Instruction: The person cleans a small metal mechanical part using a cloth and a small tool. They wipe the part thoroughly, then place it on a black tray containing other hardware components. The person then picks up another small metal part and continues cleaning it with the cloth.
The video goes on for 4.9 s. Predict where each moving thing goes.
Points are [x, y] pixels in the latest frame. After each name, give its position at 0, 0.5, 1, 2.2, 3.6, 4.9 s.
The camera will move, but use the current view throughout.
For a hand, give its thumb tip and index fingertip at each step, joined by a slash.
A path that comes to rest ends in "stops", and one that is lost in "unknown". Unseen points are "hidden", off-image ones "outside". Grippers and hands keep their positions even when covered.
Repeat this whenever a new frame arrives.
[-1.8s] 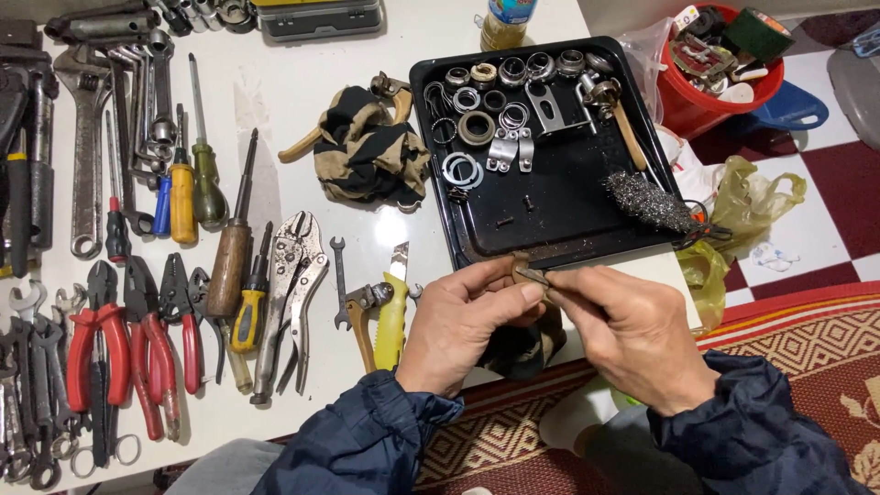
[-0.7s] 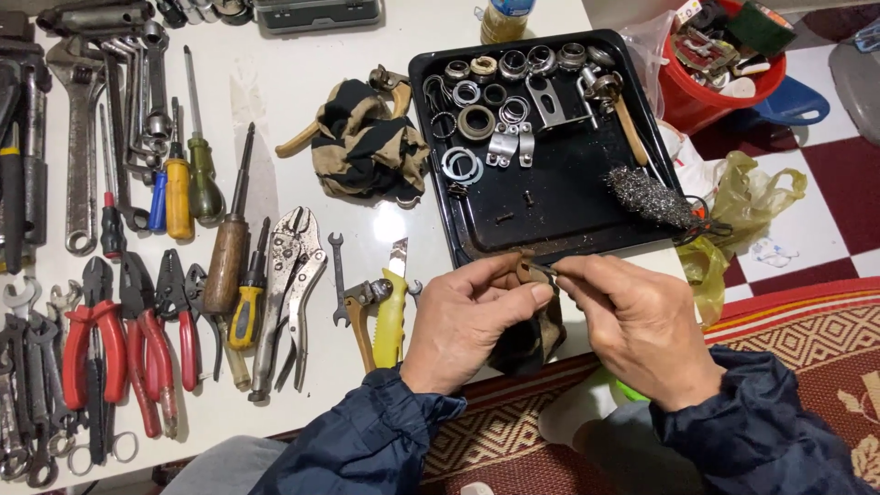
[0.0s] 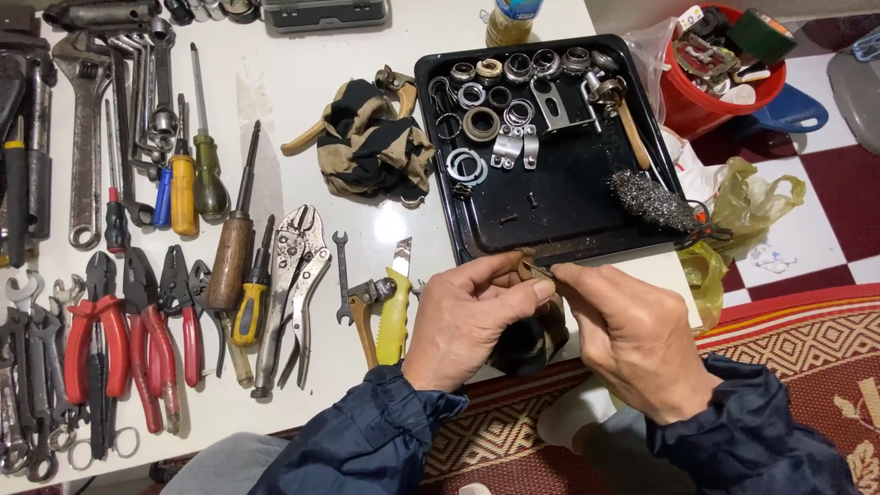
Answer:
small metal part: [529, 267] [528, 267] [531, 270] [498, 250] [495, 250] [518, 275]
black and tan striped cloth: [531, 334] [531, 334] [531, 334] [531, 334] [531, 334] [537, 310]
small orange-handled screwdriver: [553, 275] [555, 276] [558, 285] [569, 292] hidden hidden
left hand: [540, 296]/[530, 263] [534, 298]/[530, 260] [537, 302]/[531, 257] [519, 276]/[494, 244] [515, 270]/[487, 244] [535, 293]/[521, 246]
right hand: [576, 302]/[556, 272] [574, 291]/[559, 273] [573, 299]/[560, 285] [584, 302]/[587, 299] [567, 289]/[584, 290] [571, 286]/[550, 268]

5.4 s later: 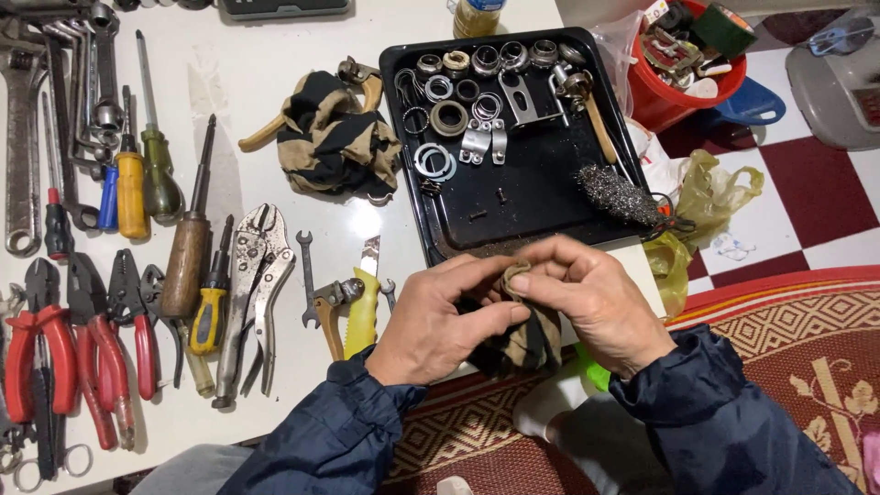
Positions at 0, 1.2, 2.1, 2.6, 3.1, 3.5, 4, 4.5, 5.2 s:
small metal part: hidden [506, 276] [510, 275] [510, 274] [443, 230] [427, 234] [433, 249] [448, 250] [454, 250]
black and tan striped cloth: [520, 319] [523, 295] [523, 302] [520, 303] [501, 296] [496, 299] [474, 296] [487, 296] [486, 305]
left hand: [521, 317]/[513, 262] [511, 305]/[497, 256] [514, 300]/[505, 272] [515, 296]/[503, 274] [444, 255]/[442, 235] [426, 258]/[424, 241] [431, 269]/[431, 252] [456, 269]/[439, 253] [464, 269]/[447, 255]
right hand: [510, 282]/[510, 264] [571, 263]/[564, 252] [567, 255]/[559, 246] [562, 265]/[553, 247] [574, 286]/[563, 257] [563, 285]/[551, 250] [496, 362]/[448, 346] [526, 265]/[534, 237] [545, 249]/[538, 261]

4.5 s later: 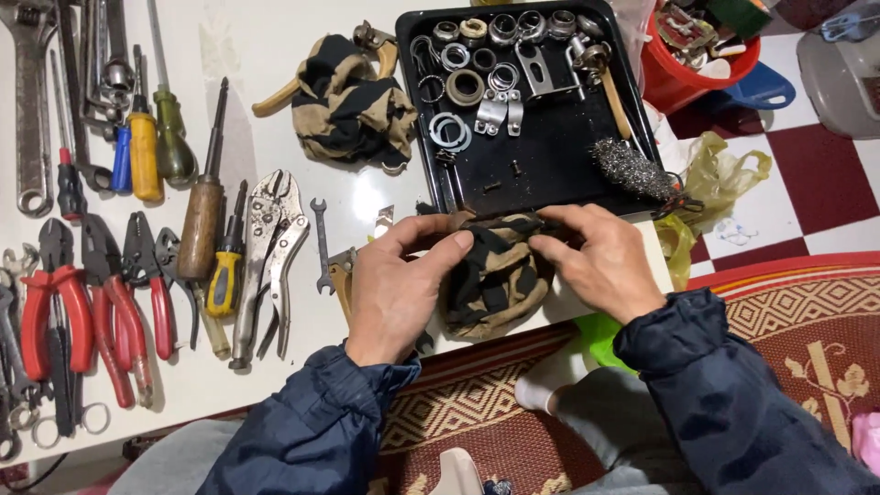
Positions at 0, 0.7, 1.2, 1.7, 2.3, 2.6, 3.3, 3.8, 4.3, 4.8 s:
small metal part: [462, 221] [469, 222] [493, 261] [422, 195] [409, 191] [394, 196] [431, 221] [483, 263] [484, 243] [478, 241]
black and tan striped cloth: [495, 272] [496, 280] [509, 277] [476, 284] [442, 292] [445, 287] [472, 279] [497, 275] [506, 283] [499, 279]
left hand: [470, 240]/[452, 225] [479, 240]/[461, 227] [500, 276]/[486, 260] [434, 211]/[416, 198] [408, 215]/[408, 197] [405, 213]/[390, 198] [433, 237]/[424, 225] [491, 288]/[485, 259] [488, 269]/[482, 249] [486, 265]/[479, 250]
right hand: [536, 242]/[545, 215] [558, 226]/[550, 238] [558, 224]/[552, 235] [538, 278]/[539, 244] [449, 249]/[450, 233] [453, 244]/[439, 233] [501, 238]/[494, 227] [514, 236]/[496, 215] [515, 245]/[509, 231] [528, 226]/[517, 222]

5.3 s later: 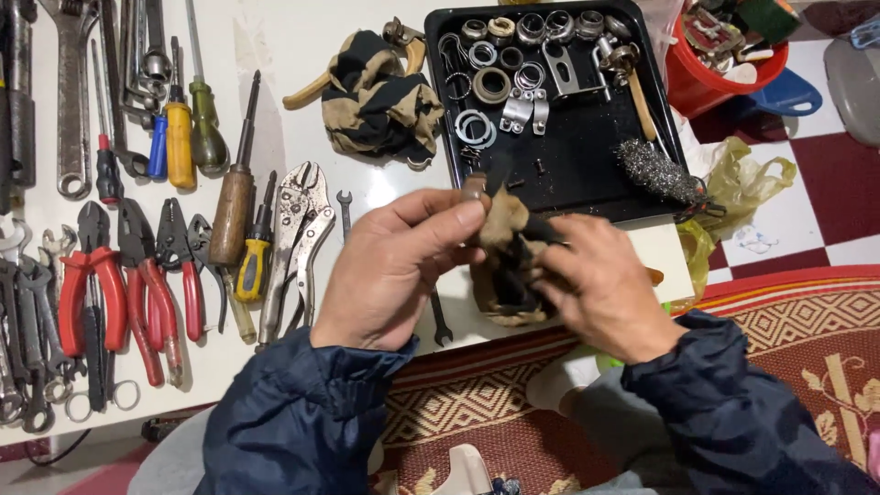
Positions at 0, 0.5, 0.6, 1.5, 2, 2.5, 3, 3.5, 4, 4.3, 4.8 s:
small metal part: [474, 188] [501, 183] [574, 234] [524, 260] [495, 258] [471, 256] [520, 270] [561, 282] [531, 268] [527, 264] [521, 255]
black and tan striped cloth: [512, 261] [575, 251] [603, 241] [569, 248] [523, 277] [511, 279] [557, 288] [548, 284] [532, 285] [546, 284] [546, 279]
left hand: [468, 219]/[480, 208] [497, 227]/[506, 197] [573, 279]/[575, 248] [520, 286]/[519, 285] [472, 312]/[473, 299] [476, 273]/[472, 261] [553, 312]/[558, 292] [548, 298]/[542, 284] [535, 284]/[525, 272] [530, 282]/[521, 272] [525, 273]/[516, 262]
right hand: [545, 286]/[539, 264] [690, 197]/[684, 182] [710, 209]/[705, 189] [617, 260]/[625, 231] [590, 245]/[593, 268] [583, 265]/[581, 255] [601, 244]/[595, 240] [609, 265]/[600, 224] [586, 313]/[588, 297] [617, 298]/[610, 282] [611, 286]/[608, 260]

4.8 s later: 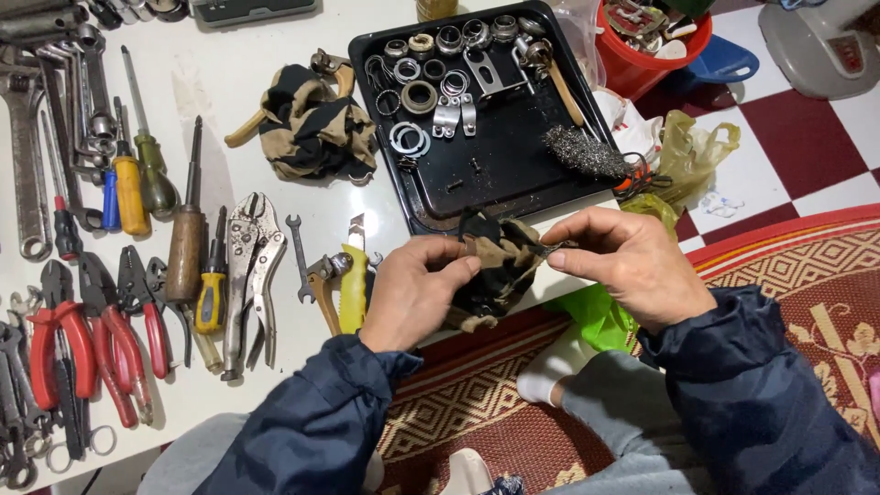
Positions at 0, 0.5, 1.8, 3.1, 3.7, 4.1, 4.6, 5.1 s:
small metal part: [469, 247] [497, 246] [505, 257] [519, 268] [502, 258] [503, 265] [505, 276] [510, 279]
black and tan striped cloth: [495, 267] [480, 278] [474, 278] [477, 274] [481, 283] [481, 285] [488, 301] [495, 304]
left hand: [473, 264]/[467, 256] [504, 260]/[500, 252] [500, 277]/[508, 257] [502, 289]/[517, 269] [488, 265]/[495, 263] [487, 258]/[497, 256] [491, 259]/[497, 258] [499, 266]/[498, 269]
right hand: [558, 263]/[552, 239] [514, 270]/[521, 223] [505, 263]/[518, 264] [524, 262]/[519, 241] [513, 281]/[511, 254] [512, 287]/[508, 264] [520, 286]/[509, 268] [532, 294]/[519, 273]

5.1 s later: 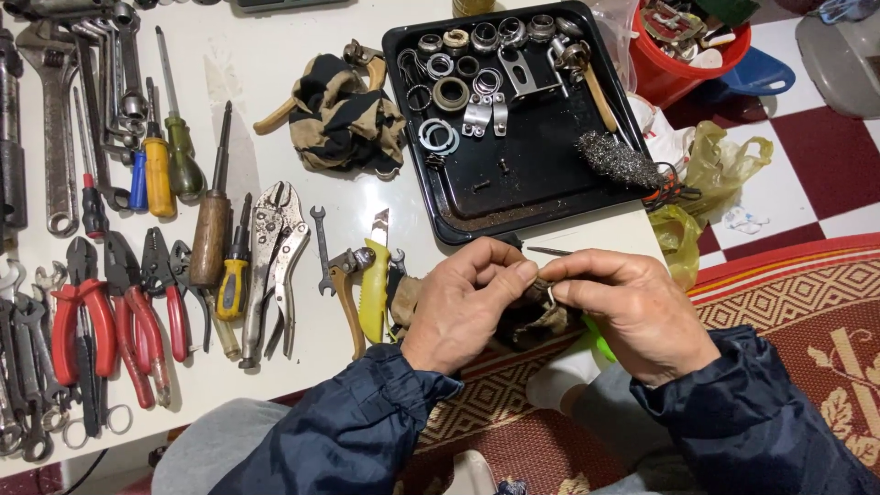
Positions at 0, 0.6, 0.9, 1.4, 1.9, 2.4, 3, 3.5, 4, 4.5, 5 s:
small metal part: [538, 282] [557, 288] [551, 283] [540, 275] [545, 271] [551, 283] [549, 278] [539, 263] [556, 281] [535, 266] [530, 254]
black and tan striped cloth: [520, 305] [524, 313] [527, 295] [519, 297] [516, 293] [529, 298] [535, 299] [530, 299] [537, 311] [526, 309] [507, 298]
left hand: [528, 268]/[525, 271] [546, 284]/[535, 284] [526, 262]/[535, 275] [528, 293]/[532, 266] [529, 294]/[536, 245] [533, 293]/[549, 281] [535, 289]/[546, 282] [531, 289]/[540, 284] [540, 295]/[549, 299] [546, 280]/[544, 271] [530, 277]/[541, 269]
right hand: [558, 298]/[547, 277] [578, 301]/[553, 281] [587, 275]/[573, 240] [573, 290]/[560, 276] [567, 278]/[557, 260] [592, 270]/[572, 250] [580, 263]/[577, 246] [559, 293]/[551, 268] [581, 276]/[561, 255] [560, 283]/[557, 268] [586, 283]/[583, 252]

